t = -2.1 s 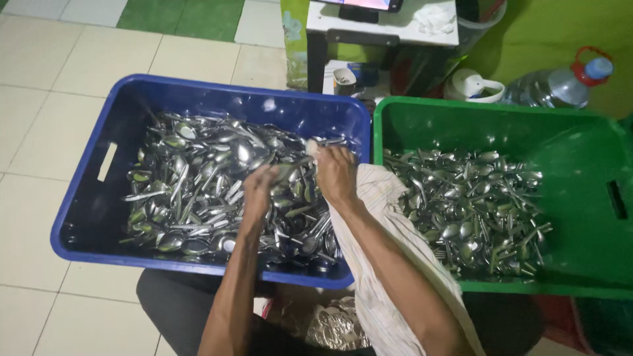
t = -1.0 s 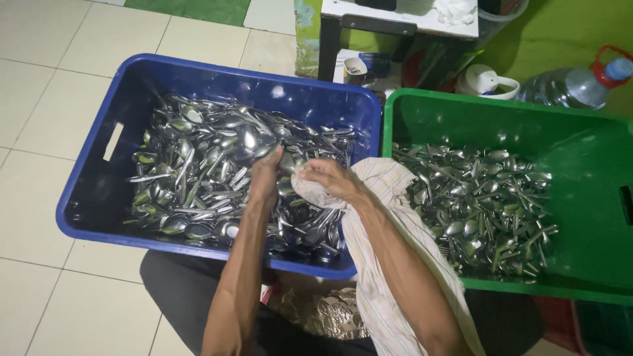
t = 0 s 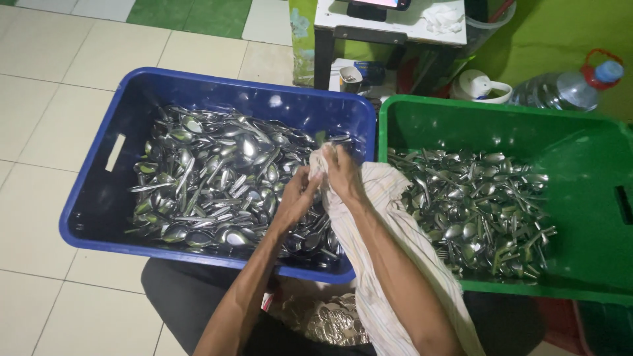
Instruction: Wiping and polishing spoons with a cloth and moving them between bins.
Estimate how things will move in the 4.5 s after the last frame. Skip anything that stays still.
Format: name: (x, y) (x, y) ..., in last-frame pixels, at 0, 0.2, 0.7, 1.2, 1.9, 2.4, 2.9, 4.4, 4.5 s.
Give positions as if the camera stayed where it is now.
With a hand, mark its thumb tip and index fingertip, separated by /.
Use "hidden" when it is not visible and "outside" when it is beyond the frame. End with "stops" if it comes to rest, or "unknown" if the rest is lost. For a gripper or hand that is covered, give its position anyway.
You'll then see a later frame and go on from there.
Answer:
steel spoon: (318, 153) (303, 165) (286, 172) (294, 175) (292, 161) (302, 173) (312, 162) (282, 179) (282, 189)
left hand: (323, 172)/(321, 176) (297, 162)/(307, 177) (291, 158)/(281, 152) (285, 156)/(300, 172) (292, 163)/(287, 155) (307, 171)/(311, 176) (315, 177)/(305, 150) (259, 153)/(275, 147) (258, 152)/(270, 147)
right hand: (319, 153)/(325, 154) (303, 175)/(317, 173) (300, 186)/(299, 172) (303, 170)/(302, 163) (332, 152)/(335, 149) (300, 163)/(302, 158) (320, 154)/(322, 153) (296, 202)/(290, 205) (305, 182)/(302, 188)

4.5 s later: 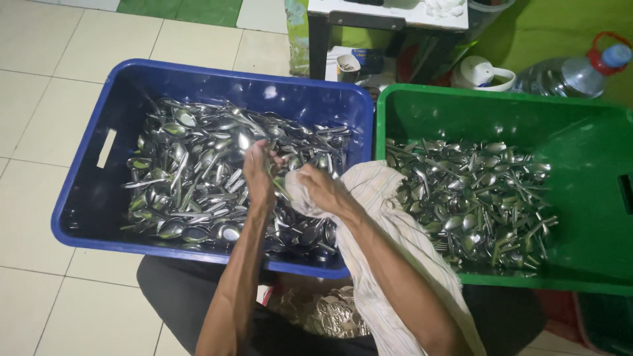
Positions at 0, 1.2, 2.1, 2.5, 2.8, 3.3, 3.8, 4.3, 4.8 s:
steel spoon: (278, 183) (277, 154) (309, 166) (309, 159) (297, 165) (270, 176) (248, 154) (276, 173) (365, 152)
left hand: (252, 146)/(265, 141) (286, 158)/(281, 151) (308, 172)/(312, 183) (306, 170)/(297, 168) (297, 160)/(312, 159) (245, 153)/(265, 154) (235, 153)/(242, 144) (279, 160)/(279, 158) (309, 139)/(291, 117)
right hand: (301, 176)/(299, 182) (293, 176)/(297, 176) (330, 136)/(324, 136) (303, 161)/(305, 171) (290, 182)/(298, 192) (288, 191)/(283, 186) (291, 193)/(286, 197) (295, 185)/(291, 159) (295, 173)/(298, 174)

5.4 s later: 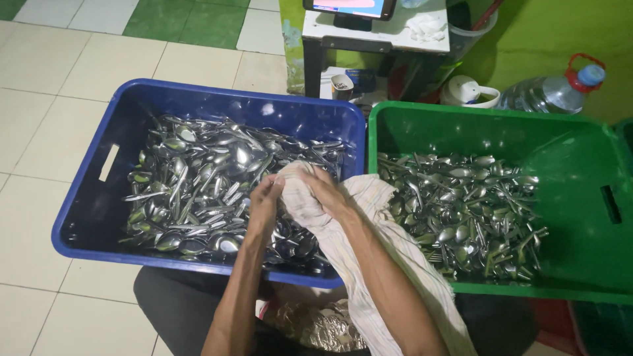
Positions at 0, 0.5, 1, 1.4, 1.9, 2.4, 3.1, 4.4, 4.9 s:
white striped cloth: (368, 247) (371, 252) (371, 250) (367, 240) (379, 244) stops
steel spoon: hidden hidden hidden hidden hidden (296, 150) (301, 153) (256, 165) (280, 180)
left hand: (283, 179)/(289, 177) (274, 215)/(273, 211) (231, 168)/(229, 172) (255, 178)/(252, 180) (280, 173)/(283, 176) (294, 178)/(295, 179) (291, 179)/(292, 185) (272, 166)/(272, 168) (277, 163)/(278, 168)
right hand: (296, 173)/(297, 168) (312, 163)/(329, 165) (325, 159)/(334, 160) (327, 153)/(324, 156) (312, 158)/(310, 151) (297, 180)/(288, 165) (301, 175)/(289, 162) (305, 166)/(298, 176) (298, 193)/(298, 200)

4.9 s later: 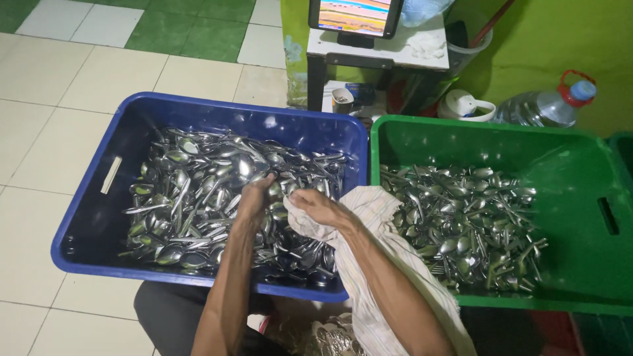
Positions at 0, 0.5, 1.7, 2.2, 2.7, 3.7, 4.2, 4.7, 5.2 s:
steel spoon: (277, 190) (276, 188) (247, 172) (302, 187) (302, 180) (311, 180) (298, 185) (292, 177) (291, 183)
left hand: (274, 174)/(275, 178) (260, 170)/(266, 171) (255, 178)/(265, 173) (293, 193)/(302, 206) (292, 195)/(301, 200) (306, 199)/(314, 204) (294, 173)/(298, 167) (276, 160)/(298, 161) (282, 167)/(299, 170)
right hand: (295, 203)/(295, 210) (301, 195)/(288, 210) (308, 194)/(299, 200) (301, 177)/(301, 163) (322, 165)/(322, 156) (310, 165)/(314, 160) (298, 195)/(301, 208) (291, 194)/(289, 190) (296, 202)/(292, 210)

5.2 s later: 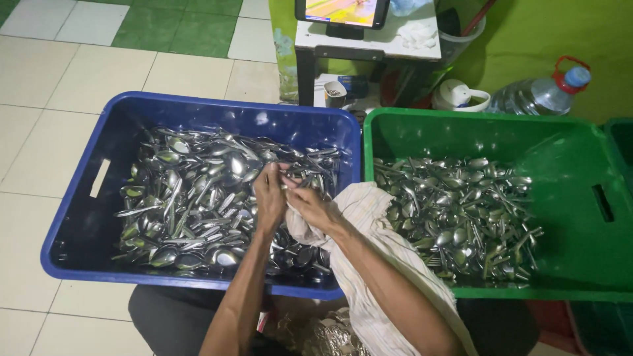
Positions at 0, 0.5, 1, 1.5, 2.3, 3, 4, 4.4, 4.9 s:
steel spoon: (283, 181) (257, 187) (285, 177) (301, 189) (302, 188) (298, 179) (300, 173) (285, 180) (268, 182)
left hand: (273, 164)/(291, 167) (239, 161)/(246, 165) (285, 194)/(295, 193) (290, 200)/(301, 199) (298, 206)/(301, 191) (294, 199)/(290, 191) (285, 180)/(283, 191) (275, 167)/(287, 171) (259, 162)/(272, 170)
right hand: (289, 199)/(286, 208) (286, 209)/(289, 222) (308, 179)/(306, 167) (311, 167)/(318, 160) (304, 177)/(313, 167) (301, 187)/(294, 184) (295, 173)/(292, 180) (289, 194)/(286, 190) (286, 201)/(289, 210)

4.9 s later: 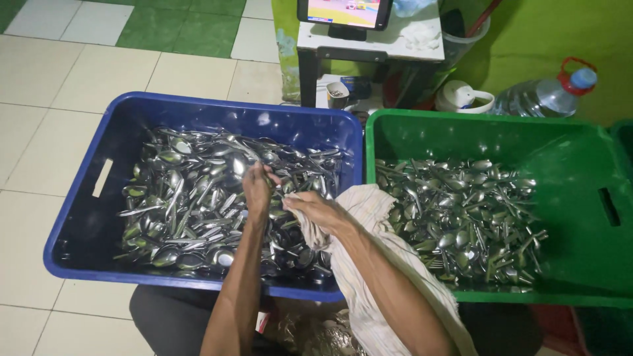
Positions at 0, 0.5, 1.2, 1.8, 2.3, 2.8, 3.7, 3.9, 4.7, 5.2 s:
white striped cloth: (374, 252) (373, 252) (373, 254) (375, 255) (367, 252) (559, 344) (480, 264) (465, 205) (364, 253) (366, 256)
steel spoon: (269, 182) (259, 165) (294, 178) (347, 140) hidden hidden hidden hidden hidden hidden
left hand: (260, 162)/(273, 170) (259, 174)/(271, 174) (291, 194)/(295, 185) (350, 198)/(350, 155) (316, 185)/(320, 181) outside/(484, 328) (421, 322)/(405, 252) (445, 344)/(443, 344) (260, 171)/(262, 168) (248, 169)/(247, 176)
right hand: (287, 201)/(289, 211) (299, 185)/(297, 183) (312, 165)/(311, 163) (299, 190)/(299, 184) (317, 156)/(325, 143) (504, 137)/(479, 141) (574, 213)/(523, 186) (446, 242)/(416, 143) (313, 165)/(321, 150) (314, 168)/(316, 153)

